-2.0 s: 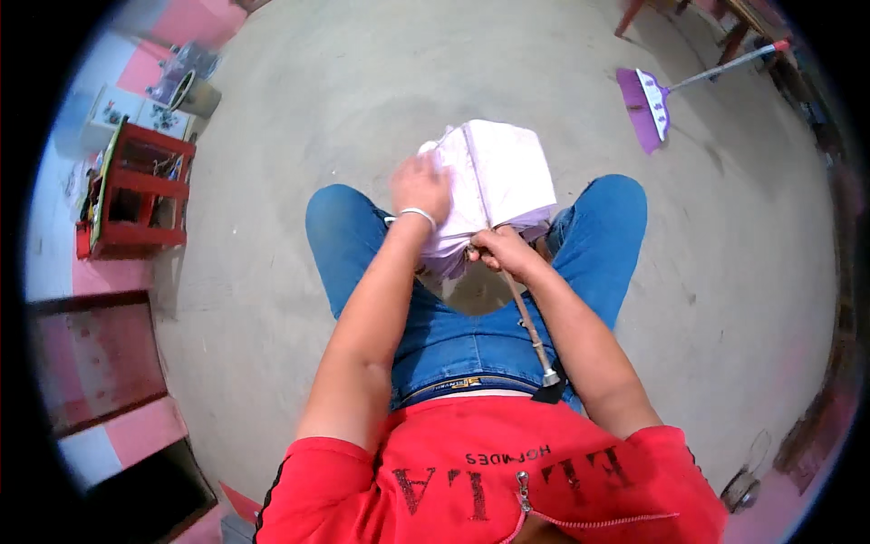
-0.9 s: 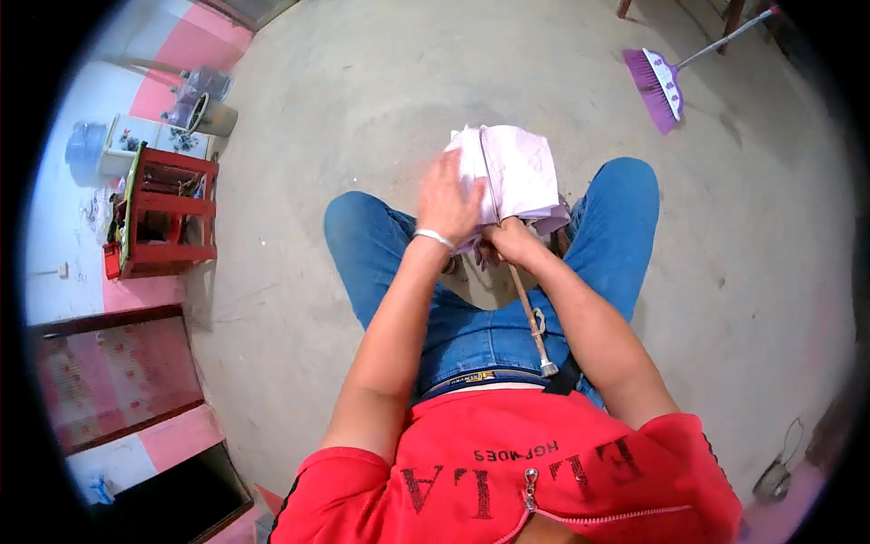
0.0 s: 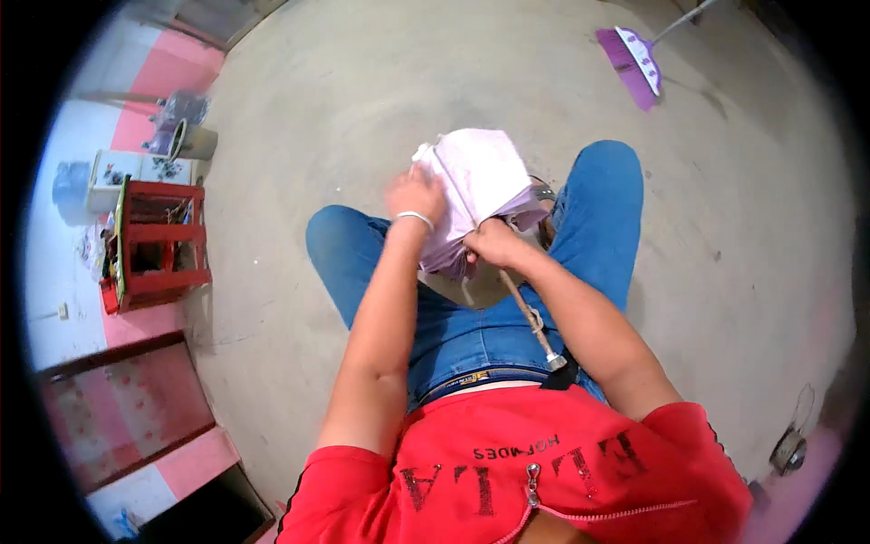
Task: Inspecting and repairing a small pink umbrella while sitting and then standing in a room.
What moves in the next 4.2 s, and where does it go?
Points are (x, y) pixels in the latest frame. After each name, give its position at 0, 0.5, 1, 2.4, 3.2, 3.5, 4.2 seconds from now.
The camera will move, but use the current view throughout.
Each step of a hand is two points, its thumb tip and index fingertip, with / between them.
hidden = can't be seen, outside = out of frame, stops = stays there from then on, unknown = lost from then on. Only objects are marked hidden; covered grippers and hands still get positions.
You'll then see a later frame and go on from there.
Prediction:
small pink umbrella: (476, 199) (487, 188) (478, 187) (474, 191) (481, 202) (474, 196) (444, 206)
left hand: (441, 177)/(419, 166) (501, 178)/(480, 170) (426, 198)/(407, 188) (431, 214)/(415, 209) (556, 195)/(535, 162) (468, 172)/(454, 172) (481, 189)/(471, 175)
right hand: (467, 237)/(468, 248) (468, 252)/(469, 234) (468, 228)/(472, 231) (466, 229)/(476, 238) (456, 249)/(453, 220) (467, 255)/(469, 247) (463, 249)/(472, 242)

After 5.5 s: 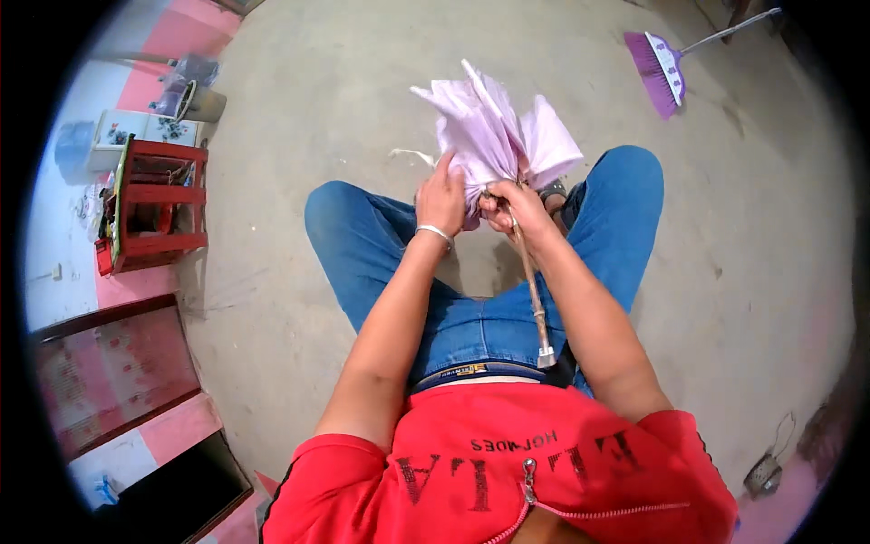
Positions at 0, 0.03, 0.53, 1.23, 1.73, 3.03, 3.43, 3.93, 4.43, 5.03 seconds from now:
small pink umbrella: (495, 150) (484, 146) (462, 147) (478, 149) (450, 141) (501, 157) (487, 160) stops
left hand: (446, 178)/(431, 161) (444, 186)/(431, 173) (413, 184)/(427, 178) (420, 197)/(408, 205) (477, 224)/(475, 222) (435, 215)/(417, 228) (494, 199)/(478, 187) (489, 211)/(496, 215) (485, 201)/(503, 200) (508, 212)/(515, 207)
right hand: (483, 184)/(483, 198) (481, 186)/(482, 200) (476, 184)/(478, 194) (492, 169)/(498, 185) (490, 169)/(498, 190) (484, 189)/(492, 205) (464, 217)/(468, 205) (485, 230)/(490, 226) (493, 234)/(513, 212) (506, 228)/(517, 198)

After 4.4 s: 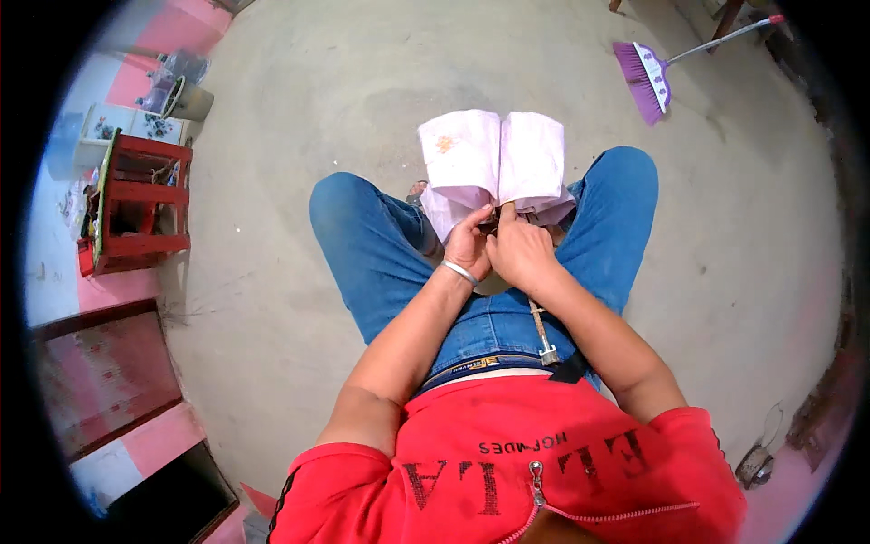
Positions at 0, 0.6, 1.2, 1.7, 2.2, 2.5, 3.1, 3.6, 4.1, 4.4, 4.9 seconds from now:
small pink umbrella: (496, 177) (493, 172) (483, 162) (473, 155) (461, 155) (501, 149) (482, 134) (487, 150) (503, 145) (487, 157) (483, 156)
left hand: (486, 206)/(503, 205) (509, 217)/(516, 213) (496, 211)/(508, 213) (485, 209)/(498, 207) (500, 224)/(502, 236) (490, 211)/(463, 209) (413, 146)/(413, 163) (484, 145)/(462, 107) (519, 171)/(490, 142) (534, 172)/(538, 137) (439, 191)/(428, 188)
right hand: (494, 237)/(513, 218) (507, 232)/(517, 204) (498, 191)/(486, 209) (531, 191)/(495, 209) (477, 203)/(463, 223) (481, 190)/(476, 198) (502, 172)/(498, 183) (506, 195)/(508, 218) (477, 209)/(481, 205) (465, 227)/(463, 199) (488, 193)/(489, 201)

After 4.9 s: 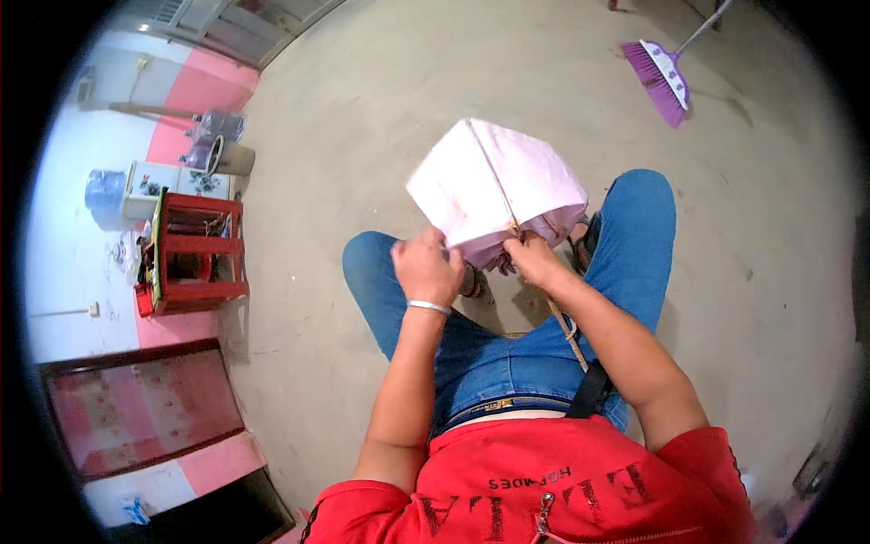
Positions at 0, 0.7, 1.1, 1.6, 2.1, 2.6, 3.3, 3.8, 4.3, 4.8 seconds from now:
small pink umbrella: (498, 199) (509, 200) (511, 193) (492, 163) (408, 265) (423, 257) (422, 246) (421, 242) (418, 248) (417, 263)
left hand: (452, 243)/(442, 240) (475, 275)/(467, 271) (481, 214)/(471, 188) (497, 302)/(494, 289) (468, 400)/(469, 393) (356, 268)/(381, 234) (380, 376)/(381, 373) (423, 272)/(375, 252) (394, 251)/(411, 216) (375, 216)/(374, 219)
right hand: (505, 238)/(512, 243) (509, 242)/(519, 255) (509, 244)/(524, 251) (501, 233)/(518, 226) (457, 310)/(458, 267) (457, 310)/(472, 283) (459, 297)/(467, 299) (456, 299)/(464, 299) (442, 302)/(445, 284) (444, 302)/(446, 284)

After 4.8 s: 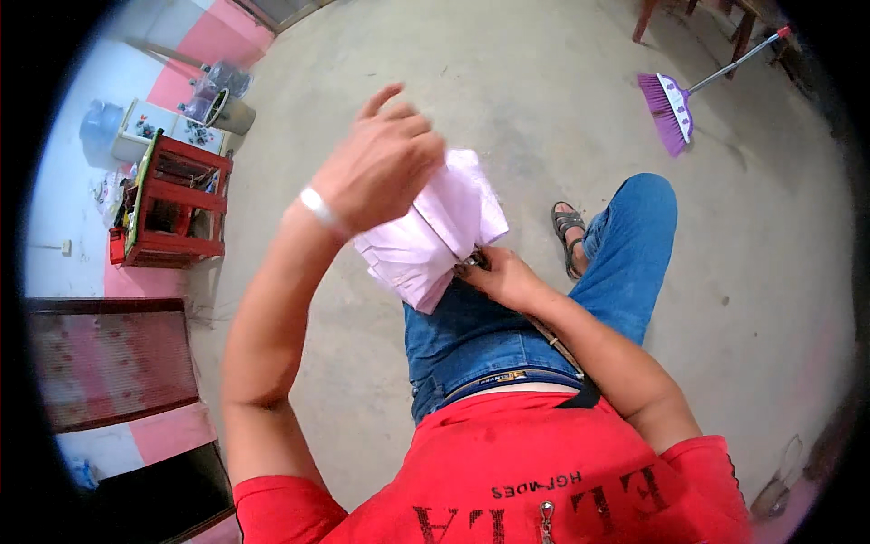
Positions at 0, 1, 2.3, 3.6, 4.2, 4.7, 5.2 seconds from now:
small pink umbrella: (435, 228) (431, 219) (440, 221) (420, 235) (423, 231) (425, 217) (428, 212)
left hand: (428, 161)/(427, 163) (425, 213)/(384, 183) (409, 214)/(426, 188) (480, 233)/(466, 202) (379, 263)/(350, 245) (406, 260)/(373, 239) (362, 237)/(369, 228)
right hand: (458, 270)/(458, 255) (470, 269)/(470, 253) (473, 274)/(488, 257) (467, 279)/(475, 266) (461, 268)/(474, 282) (458, 266)/(467, 275) (471, 275)/(486, 270)

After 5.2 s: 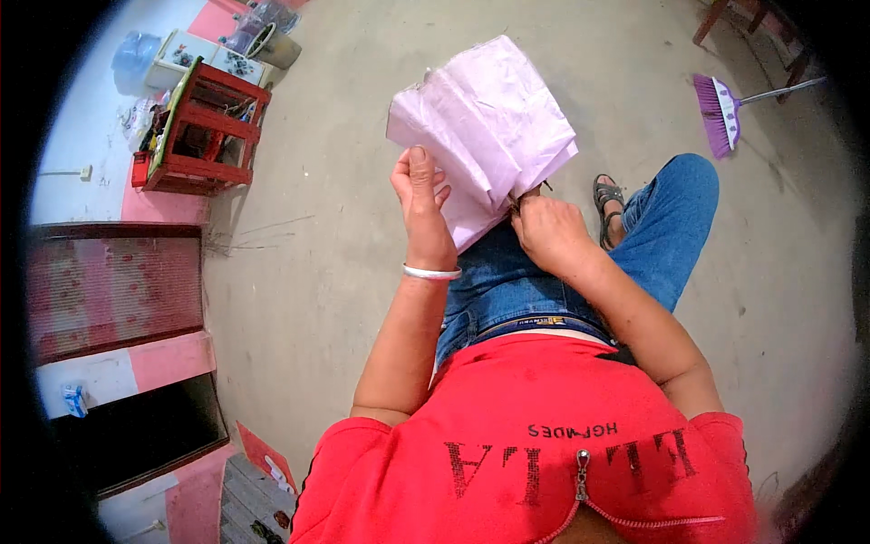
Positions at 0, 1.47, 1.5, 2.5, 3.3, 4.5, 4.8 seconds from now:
small pink umbrella: (484, 144) (490, 151) (490, 150) (485, 147) (484, 162) (478, 157) (477, 165)
left hand: (417, 151)/(421, 151) (453, 174)/(462, 153) (467, 157)/(485, 129) (468, 195)/(468, 164) (529, 128)/(555, 127) (475, 156)/(492, 135) (540, 122)/(562, 125)

